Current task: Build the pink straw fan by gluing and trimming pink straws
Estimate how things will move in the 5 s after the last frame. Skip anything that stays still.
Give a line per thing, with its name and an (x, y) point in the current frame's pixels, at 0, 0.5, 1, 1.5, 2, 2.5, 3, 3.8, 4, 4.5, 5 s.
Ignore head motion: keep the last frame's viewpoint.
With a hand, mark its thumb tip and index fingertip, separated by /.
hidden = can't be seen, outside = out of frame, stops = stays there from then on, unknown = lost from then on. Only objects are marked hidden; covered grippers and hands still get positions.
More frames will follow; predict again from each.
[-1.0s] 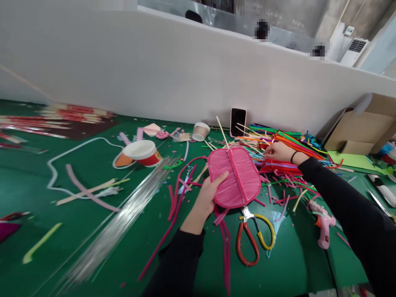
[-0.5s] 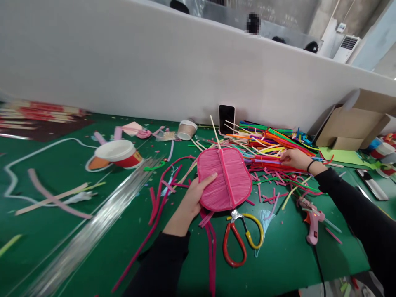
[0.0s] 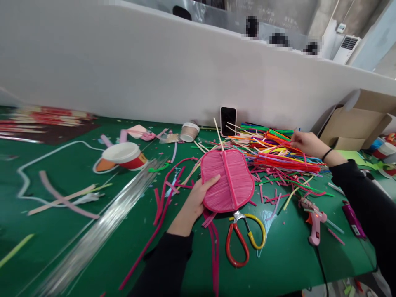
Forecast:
pink woven fan: (227, 180) (229, 181) (228, 195) (230, 198) (232, 201) (232, 206) (231, 204) (229, 204) stops
long pink fuzzy straw: (283, 143) (279, 142) (348, 194) (305, 171) (291, 169) (294, 173) (289, 205) (265, 223) (263, 227) stops
left hand: (222, 177)/(221, 173) (223, 181)/(221, 173) (216, 180)/(217, 171) (202, 169)/(219, 165) (206, 171)/(222, 166) (209, 173)/(221, 166) stops
right hand: (292, 144)/(291, 144) (292, 153)/(285, 148) (322, 188)/(317, 179) (279, 174)/(271, 176) (273, 171)/(266, 173) (271, 172)/(265, 172) (260, 182)/(261, 178) (251, 193)/(245, 186) (253, 192)/(244, 184) (250, 193)/(243, 186) (252, 190)/(245, 183)

